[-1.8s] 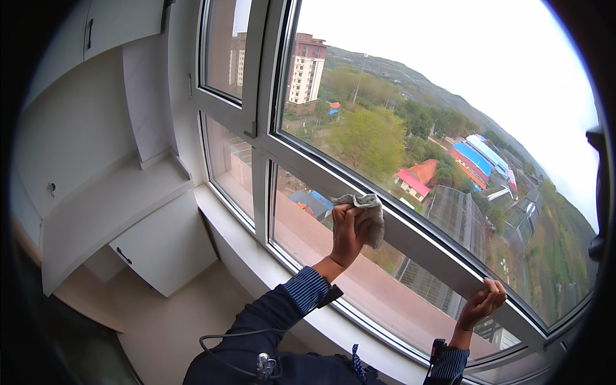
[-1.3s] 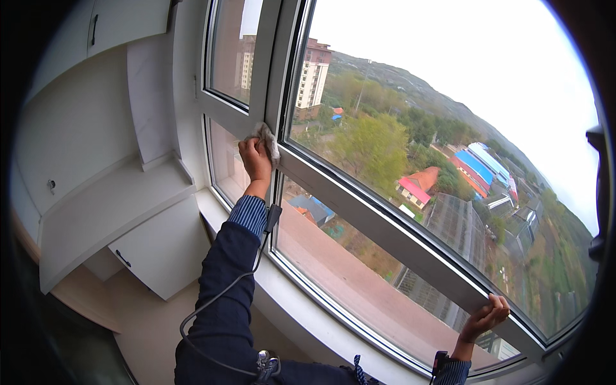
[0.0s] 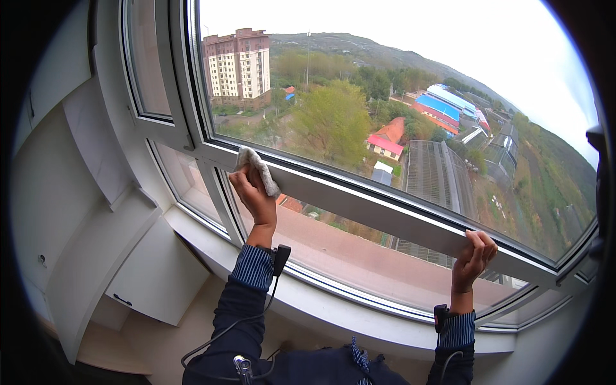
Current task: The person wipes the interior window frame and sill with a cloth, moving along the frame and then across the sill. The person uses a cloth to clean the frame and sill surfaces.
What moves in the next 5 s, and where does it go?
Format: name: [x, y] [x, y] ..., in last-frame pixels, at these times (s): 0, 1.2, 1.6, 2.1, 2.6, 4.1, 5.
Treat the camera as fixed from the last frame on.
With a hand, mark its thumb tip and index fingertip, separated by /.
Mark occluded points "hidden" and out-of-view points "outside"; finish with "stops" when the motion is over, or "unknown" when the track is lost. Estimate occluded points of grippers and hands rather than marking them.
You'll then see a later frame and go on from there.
light gray cleaning cloth: [256, 169] [369, 206] [466, 245] [357, 198] [449, 247] [512, 261] [515, 253]
left hand: [264, 171]/[259, 169] [371, 209]/[370, 205] [453, 249]/[458, 244] [356, 205]/[353, 199] [439, 249]/[445, 248] [447, 221]/[440, 223] [468, 244]/[459, 246]
right hand: [472, 242]/[469, 232] [500, 252]/[498, 246] [500, 253]/[498, 246] [496, 252]/[496, 246] [499, 254]/[497, 247] [505, 258]/[520, 257] [503, 262]/[518, 255]

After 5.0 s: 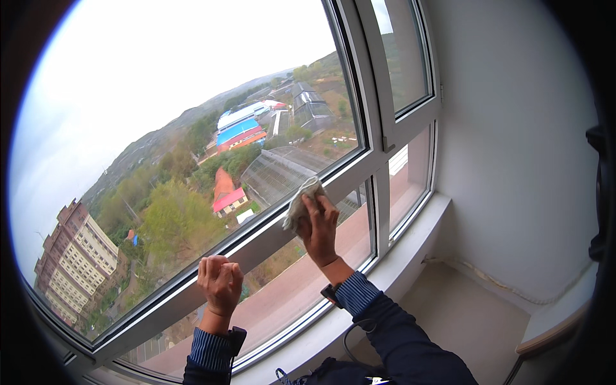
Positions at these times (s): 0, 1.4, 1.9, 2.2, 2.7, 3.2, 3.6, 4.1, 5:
light gray cleaning cloth: [302, 200] [389, 194] [384, 178] [386, 240] [378, 245] [381, 141] [407, 120] [422, 110] [394, 155]
left hand: [234, 261]/[230, 270] [253, 239]/[249, 242] [253, 243]/[248, 247] [249, 244]/[245, 249] [318, 205]/[316, 206] [351, 166]/[351, 164] [346, 165]/[345, 171] [345, 166]/[343, 173] [350, 164]/[345, 173]
right hand: [303, 218]/[306, 198] [385, 205]/[387, 193] [383, 185]/[390, 177] [390, 234]/[394, 235] [385, 233]/[384, 236] [386, 150]/[387, 137] [405, 125]/[408, 118] [418, 115]/[420, 110] [396, 162]/[396, 154]

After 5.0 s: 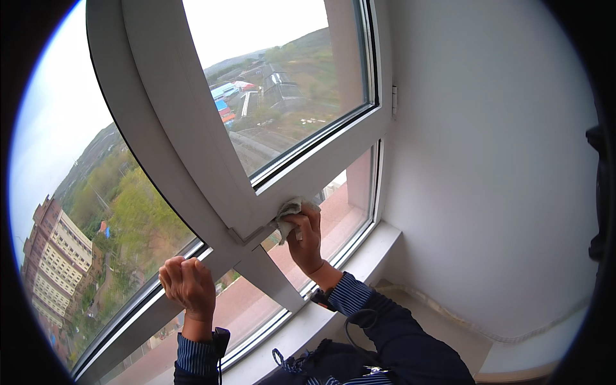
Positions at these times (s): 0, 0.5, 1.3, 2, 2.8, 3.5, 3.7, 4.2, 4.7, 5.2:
light gray cleaning cloth: [290, 214] [281, 224] [393, 123] [377, 97] outside outside outside outside [379, 104] [317, 166]
left hand: [197, 257]/[195, 267] [196, 259]/[194, 268] [178, 266]/[180, 278] [180, 265]/[182, 277] [182, 269]/[184, 280] [178, 276]/[176, 282] [179, 275]/[178, 281] [181, 272]/[182, 281] [181, 267]/[183, 277] [186, 262]/[187, 273]
right hand: [295, 223]/[291, 215] [287, 232]/[280, 226] [391, 124]/[396, 116] [378, 103]/[380, 89] outside outside outside outside [378, 111]/[383, 91] [317, 176]/[312, 154]

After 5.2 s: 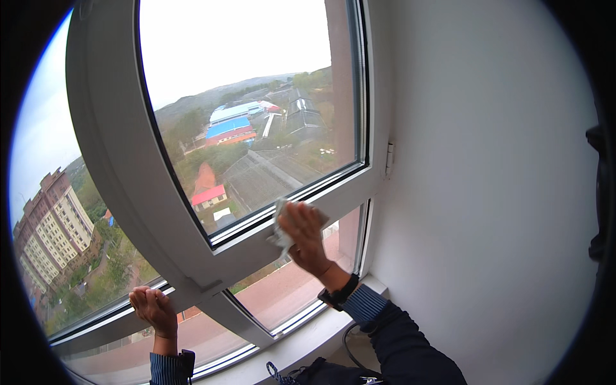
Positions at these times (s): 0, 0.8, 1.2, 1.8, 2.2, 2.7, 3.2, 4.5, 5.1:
light gray cleaning cloth: [290, 225] [171, 181] [170, 225] [127, 115] [139, 11] [138, 23] [89, 28] outside hidden
left hand: [156, 289]/[157, 297] [167, 286]/[166, 293] [171, 286]/[168, 292] stops
right hand: [289, 235]/[286, 213] [183, 205]/[148, 195] [180, 235]/[152, 233] [139, 134]/[101, 128] [140, 18]/outside [136, 29]/[130, 1] [90, 33]/[78, 21] unknown

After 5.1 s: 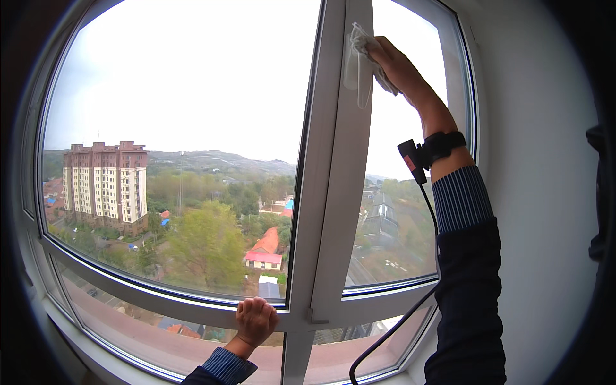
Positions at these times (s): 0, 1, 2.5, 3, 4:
light gray cleaning cloth: [372, 59] [385, 38] [350, 106] [320, 165] [307, 254]
right hand: [366, 45]/[362, 42] [363, 52]/[367, 33] [357, 119]/[359, 109] [322, 187]/[316, 161] [312, 268]/[303, 242]

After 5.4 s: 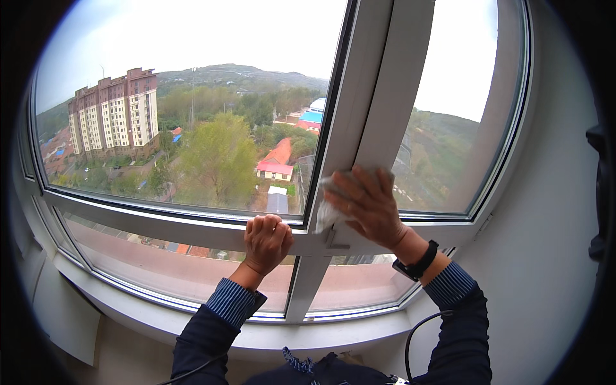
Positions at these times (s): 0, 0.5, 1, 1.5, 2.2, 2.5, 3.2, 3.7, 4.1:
light gray cleaning cloth: [339, 197] [381, 64] [337, 230] [330, 242] [335, 245] [419, 239] [449, 231] [410, 239] [341, 247]
left hand: [288, 228]/[282, 233] [286, 228]/[281, 232] [279, 226]/[275, 231] [273, 225]/[270, 230] [268, 222]/[264, 229] [269, 223]/[263, 230] [264, 223]/[261, 230] [272, 225]/[267, 231] [277, 226]/[272, 231]
right hand: [340, 206]/[327, 187] [383, 84]/[386, 53] [340, 247]/[334, 231] [331, 257]/[333, 241] [324, 261]/[329, 244] [414, 248]/[423, 235] [442, 242]/[455, 231] [409, 249]/[423, 233] [345, 257]/[351, 239]

